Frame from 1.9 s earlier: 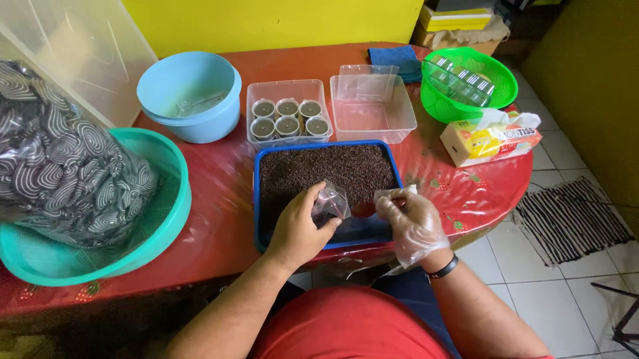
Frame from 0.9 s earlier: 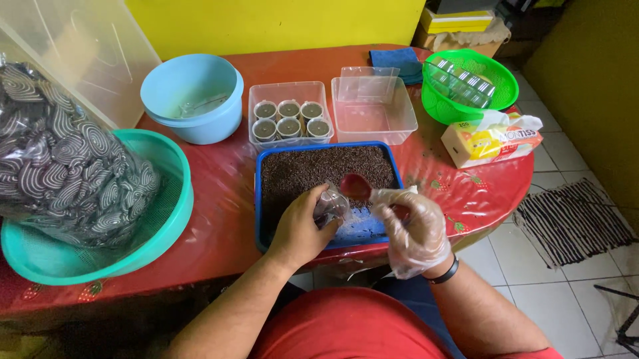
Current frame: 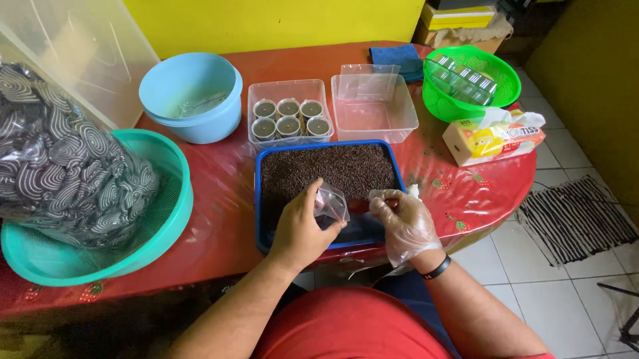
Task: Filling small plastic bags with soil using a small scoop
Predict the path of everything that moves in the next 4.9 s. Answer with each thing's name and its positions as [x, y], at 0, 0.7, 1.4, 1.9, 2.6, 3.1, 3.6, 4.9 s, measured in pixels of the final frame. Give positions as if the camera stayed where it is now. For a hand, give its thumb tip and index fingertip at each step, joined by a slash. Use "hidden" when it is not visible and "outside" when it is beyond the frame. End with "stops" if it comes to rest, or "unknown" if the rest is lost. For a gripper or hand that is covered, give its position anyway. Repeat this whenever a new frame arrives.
small red scoop: [368, 205] [374, 186] [368, 194] [366, 170] [381, 193] [375, 170] [383, 191] [377, 194]
right hand: [371, 197]/[369, 200] [389, 193]/[388, 190] [373, 192]/[373, 197] [392, 180]/[388, 183] [391, 188]/[389, 197] [396, 181]/[393, 186] [395, 186]/[394, 197] [391, 186]/[392, 188]

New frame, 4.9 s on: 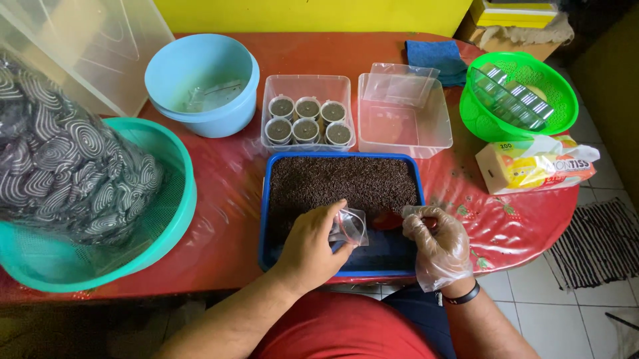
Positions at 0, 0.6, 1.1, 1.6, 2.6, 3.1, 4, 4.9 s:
small red scoop: [395, 220] [393, 211] [392, 226] [391, 226] [384, 230] stops
right hand: [412, 215]/[413, 217] [415, 222]/[416, 219] [400, 219]/[402, 223] [407, 219]/[407, 219] [391, 227]/[391, 224] [397, 221]/[397, 215] [401, 219]/[398, 214] [399, 226]/[396, 228]

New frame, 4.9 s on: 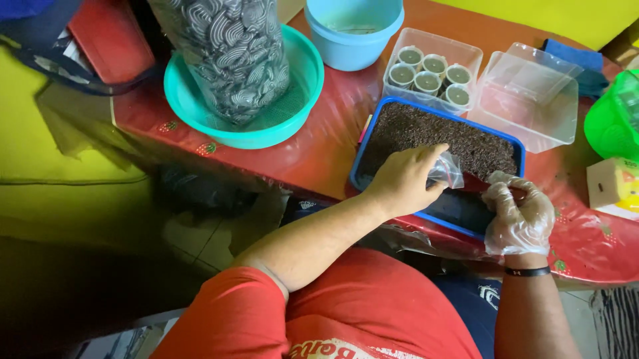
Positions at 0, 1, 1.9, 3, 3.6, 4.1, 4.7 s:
small clear plastic bag: [445, 172] [447, 169] [443, 134] [460, 144] [458, 148] stops
small red scoop: [480, 185] [479, 188] [495, 171] [486, 179] [518, 155] [503, 165] [485, 176]
left hand: [445, 184]/[446, 147] [446, 180]/[444, 146] [441, 144]/[451, 117] [453, 159]/[464, 134] [453, 163]/[460, 132] [445, 169]/[459, 135] [450, 160]/[464, 139]
right hand: [497, 189]/[491, 191] [494, 190]/[489, 192] [513, 178]/[510, 178] [505, 189]/[500, 187] [547, 170]/[548, 170] [530, 168]/[531, 172] [500, 173]/[500, 172]

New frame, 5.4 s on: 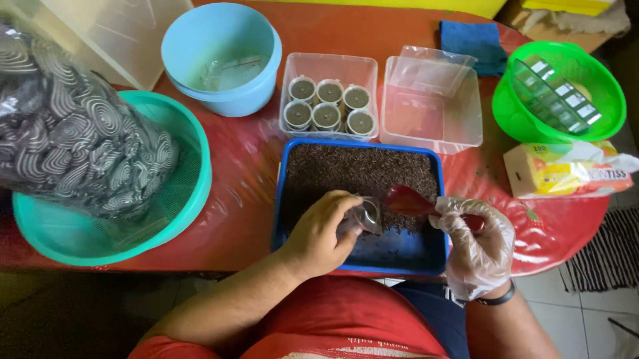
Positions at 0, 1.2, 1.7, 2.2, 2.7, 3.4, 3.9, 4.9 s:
small red scoop: [418, 205] [397, 226] [425, 205] [408, 229] [409, 219] [405, 231] [412, 214] [400, 224]
right hand: [439, 214]/[441, 212] [410, 227]/[406, 235] [459, 220]/[459, 219] [427, 228]/[422, 236] [432, 216]/[429, 220] [426, 228]/[420, 236] [435, 210]/[432, 210] [417, 219]/[415, 217]

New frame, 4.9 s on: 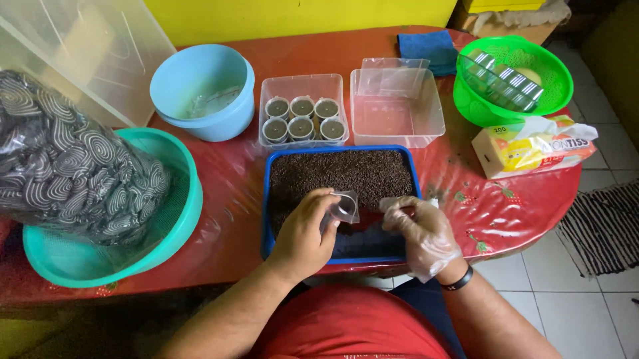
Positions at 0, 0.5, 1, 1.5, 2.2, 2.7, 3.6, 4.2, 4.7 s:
small clear plastic bag: [342, 209] [342, 213] [342, 212] [340, 212] [339, 215] [340, 212] [334, 214] [330, 214] [343, 212]
small red scoop: [375, 214] [393, 193] [389, 209] [380, 198] [382, 214] [382, 216] [379, 217] stops
left hand: [335, 219]/[339, 198] [334, 220]/[336, 200] [325, 216]/[339, 201] [329, 216]/[336, 198] [335, 229]/[337, 205] [347, 226]/[343, 224] [342, 223]/[336, 223] [342, 221]/[333, 209] [343, 222]/[345, 228]
right hand: [390, 207]/[388, 206] [410, 199]/[413, 195] [400, 196]/[400, 197] [398, 212]/[400, 207] [399, 209]/[395, 219] [387, 205]/[384, 206] [389, 211]/[388, 214] [392, 217]/[389, 218] [392, 218]/[389, 218]

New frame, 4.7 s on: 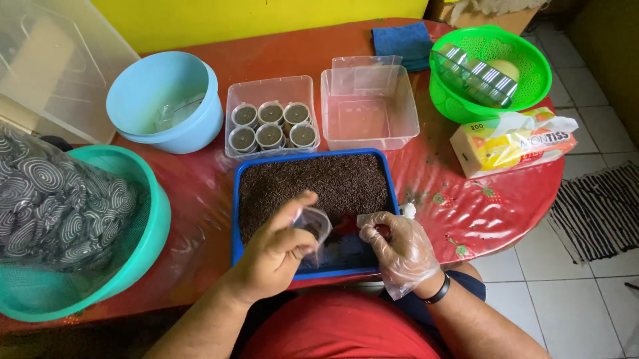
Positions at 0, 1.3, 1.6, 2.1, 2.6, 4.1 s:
small clear plastic bag: [310, 230] [333, 228] [335, 228] [328, 226] [309, 238] [313, 234]
small red scoop: [351, 225] [375, 229] [373, 230] [366, 234] [352, 227] [376, 227]
left hand: [311, 241]/[312, 248] [248, 203]/[226, 184] [283, 226]/[266, 192] [322, 234]/[320, 236] [304, 252]/[307, 251] [310, 248]/[314, 249]
right hand: [366, 230]/[364, 230] [350, 232]/[361, 227] [352, 234]/[361, 229] [349, 237]/[349, 230] [362, 227]/[360, 226] [380, 217]/[380, 218]

